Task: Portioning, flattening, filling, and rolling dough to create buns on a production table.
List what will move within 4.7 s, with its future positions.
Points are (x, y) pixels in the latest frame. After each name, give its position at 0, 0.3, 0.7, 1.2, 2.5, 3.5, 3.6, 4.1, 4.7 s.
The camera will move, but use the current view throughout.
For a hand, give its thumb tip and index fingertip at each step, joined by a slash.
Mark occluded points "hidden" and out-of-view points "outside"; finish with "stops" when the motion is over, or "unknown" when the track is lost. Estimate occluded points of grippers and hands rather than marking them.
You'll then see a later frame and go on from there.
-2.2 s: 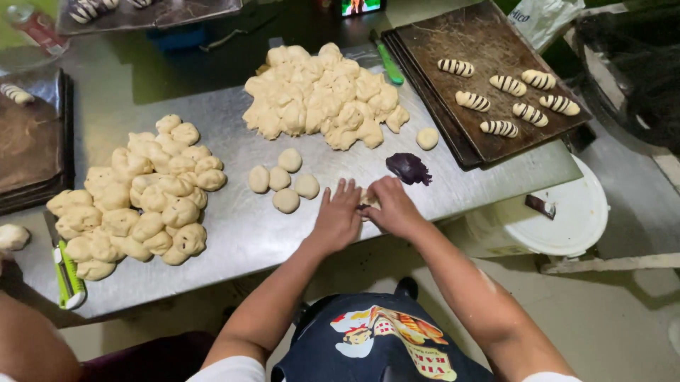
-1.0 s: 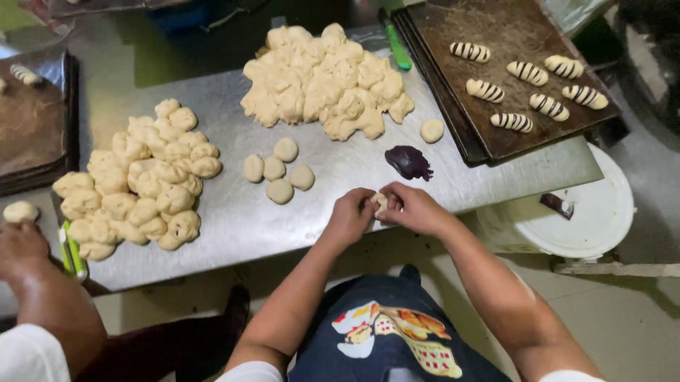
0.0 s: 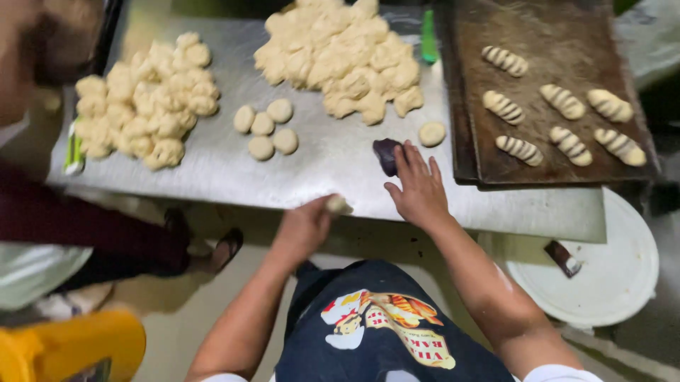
small dough piece: (337, 205) (267, 173) (260, 168) stops
small dough piece: hidden hidden hidden hidden (343, 173) (342, 186) (337, 193) (370, 203) (365, 187)
left hand: (329, 216)/(336, 196) (282, 182)/(259, 164) (306, 77)/(306, 53) (306, 71)/(305, 63) (351, 227)/(356, 186) (327, 192)/(330, 176) (342, 195)/(334, 191) (275, 206)/(286, 228) (328, 120)/(305, 75)
right hand: (386, 185)/(397, 148) (387, 186)/(397, 148) (379, 177)/(401, 140) (379, 171)/(400, 140) (399, 191)/(404, 190) (354, 197)/(344, 177) (355, 201)/(342, 185) (382, 206)/(362, 199) (364, 193)/(366, 177)

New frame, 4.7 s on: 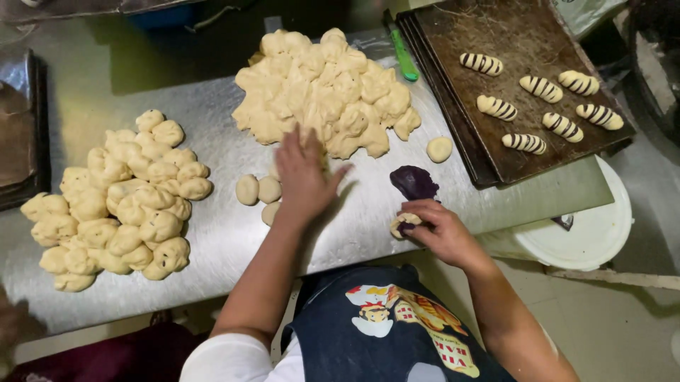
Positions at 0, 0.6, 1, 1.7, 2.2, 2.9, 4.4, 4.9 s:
small dough piece: (405, 224) (390, 249) (380, 231) (381, 222) (387, 235) hidden hidden hidden
dark purple filling lump: (413, 183) (413, 183) (413, 183) (413, 183) hidden hidden (400, 191) (401, 195)
left hand: (351, 170)/(313, 131) (405, 250)/(396, 233) (387, 244)/(380, 218) (376, 228)/(377, 223) (393, 246)/(391, 228) (277, 168)/(251, 150) (363, 32)/(371, 13) (481, 55)/(488, 49)
right hand: (406, 230)/(402, 213) (431, 257)/(399, 233) (396, 234)/(382, 223) (386, 225)/(389, 227) (384, 193)/(376, 173) (382, 187)/(381, 147) (416, 210)/(410, 173) (415, 208)/(417, 175)

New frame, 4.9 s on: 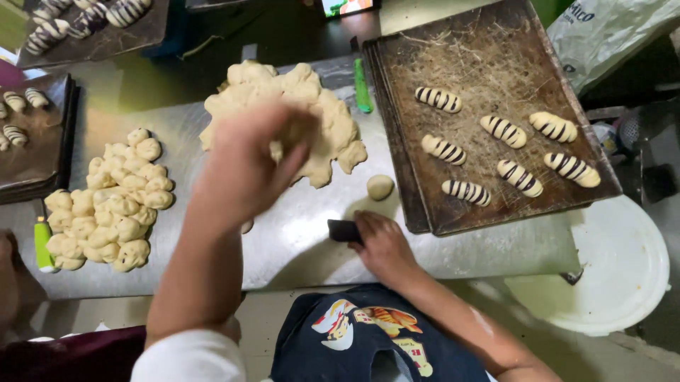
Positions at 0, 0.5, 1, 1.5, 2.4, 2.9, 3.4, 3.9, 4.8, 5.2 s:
small dough piece: (285, 145) (288, 244) (291, 255) (289, 268) (308, 251) (309, 254) (256, 243) (252, 240) (245, 234) (245, 234)
small dough piece: hidden hidden hidden hidden hidden hidden hidden (309, 167) (309, 254) (299, 255)
dark purple filling lump: (344, 230) (359, 229) (341, 238) (346, 233) (346, 233) (342, 228) (338, 223) (334, 218) (341, 216) (344, 220)
left hand: (309, 135)/(313, 130) (300, 299)/(297, 254) (265, 264)/(279, 236) (281, 287)/(247, 244) (300, 272)/(296, 243) (296, 271)/(300, 263) (257, 254)/(245, 238) (305, 177)/(305, 157) (296, 260)/(314, 247) (328, 293)/(312, 258)
right hand: (349, 248)/(354, 215) (354, 248)/(360, 233) (286, 257)/(278, 240) (291, 282)/(283, 265) (297, 254)/(308, 240) (310, 252)/(312, 246) (351, 261)/(341, 252) (327, 229)/(334, 202) (348, 231)/(349, 219) (355, 239)/(357, 239)

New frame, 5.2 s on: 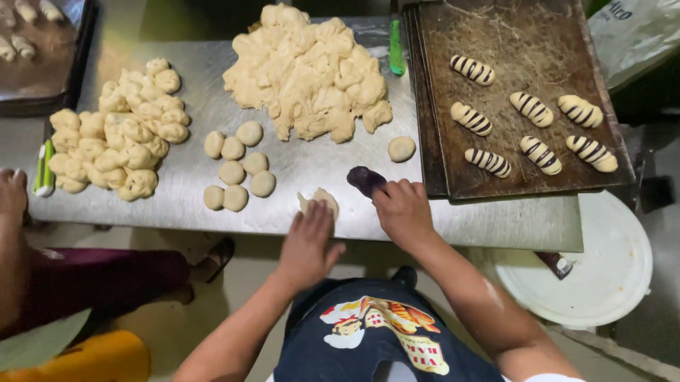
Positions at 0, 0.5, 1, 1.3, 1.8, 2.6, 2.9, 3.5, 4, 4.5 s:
small dough piece: (320, 206) (333, 216) (320, 224) (321, 224) (334, 220) (339, 209) (334, 206) (344, 242) (438, 99) (393, 111)
left hand: (344, 247)/(332, 210) (298, 230)/(320, 204) (306, 226)/(311, 209) (304, 234)/(307, 195) (321, 246)/(320, 198) (322, 206)/(326, 197) (323, 211)/(326, 205) (290, 280)/(319, 247) (113, 198)/(163, 146) (320, 125)/(317, 118)
right hand: (376, 199)/(378, 200) (320, 222)/(325, 209) (309, 241)/(313, 220) (324, 245)/(327, 201) (329, 217)/(333, 211) (327, 214)/(330, 201) (331, 208)/(335, 208) (351, 242)/(340, 234) (418, 109)/(416, 112) (348, 187)/(361, 151)

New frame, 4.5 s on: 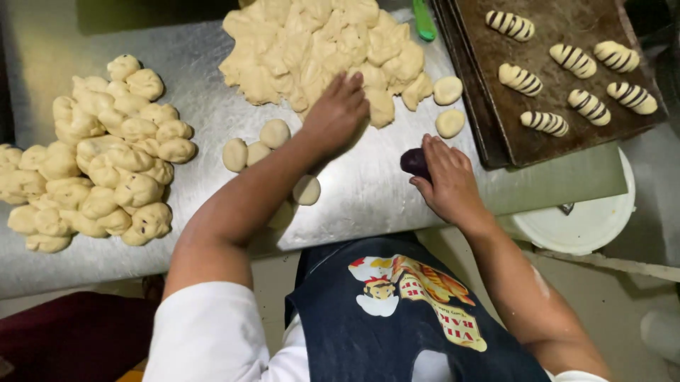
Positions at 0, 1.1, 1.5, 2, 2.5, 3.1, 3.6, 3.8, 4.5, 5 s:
small dough piece: hidden (379, 199) (375, 206) (378, 212) (392, 203) (394, 197) (249, 122) (230, 118) stops
small dough piece: hidden hidden hidden hidden hidden hidden hidden hidden (389, 224) (363, 193)
dark purple filling lump: (416, 162) (414, 163) (414, 163) (414, 163) (414, 163) (414, 163) (403, 160) stops
left hand: (370, 116)/(365, 109) (412, 242)/(393, 205) (354, 234)/(366, 197) (379, 222)/(379, 197) (388, 216)/(371, 181) (395, 197)/(382, 186) (254, 134)/(236, 116) (300, 134)/(286, 107) (381, 221)/(398, 211) (404, 243)/(378, 198)
right hand: (410, 179)/(425, 139) (438, 204)/(442, 204) (371, 222)/(375, 200) (387, 224)/(381, 202) (402, 204)/(400, 193) (406, 189)/(398, 180) (392, 180)/(413, 138) (400, 174)/(415, 139) (409, 172)/(416, 159) (424, 199)/(435, 193)

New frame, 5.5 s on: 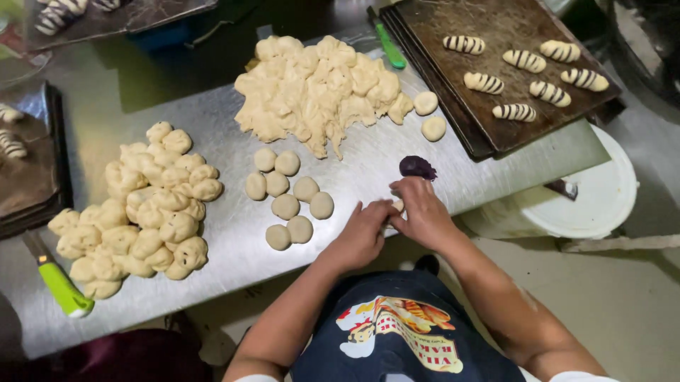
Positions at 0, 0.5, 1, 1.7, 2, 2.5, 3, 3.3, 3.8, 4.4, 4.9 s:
small dough piece: (395, 209) (404, 216) (398, 205) (394, 203) (406, 170) (404, 128) stops
small dough piece: (399, 107) (399, 107) (399, 107) (399, 107) (399, 107) (399, 107) (401, 98) (530, 188) (370, 195) (374, 206) (398, 221)
left hand: (379, 237)/(398, 211) (401, 230)/(390, 196) (408, 228)/(384, 192) (388, 201)/(387, 199) (360, 153)/(362, 150) (397, 125)/(396, 127) (406, 99)/(401, 97) (509, 180)/(516, 156) (384, 238)/(384, 207) (367, 213)/(370, 188) (394, 224)/(389, 212)
right hand: (393, 216)/(392, 190) (407, 213)/(405, 203) (408, 196)/(399, 180) (405, 205)/(393, 185) (413, 205)/(421, 172) (409, 169)/(408, 144) (419, 179)/(415, 156) (407, 177)/(405, 154) (413, 178)/(412, 173) (379, 209)/(378, 193) (408, 220)/(392, 209)

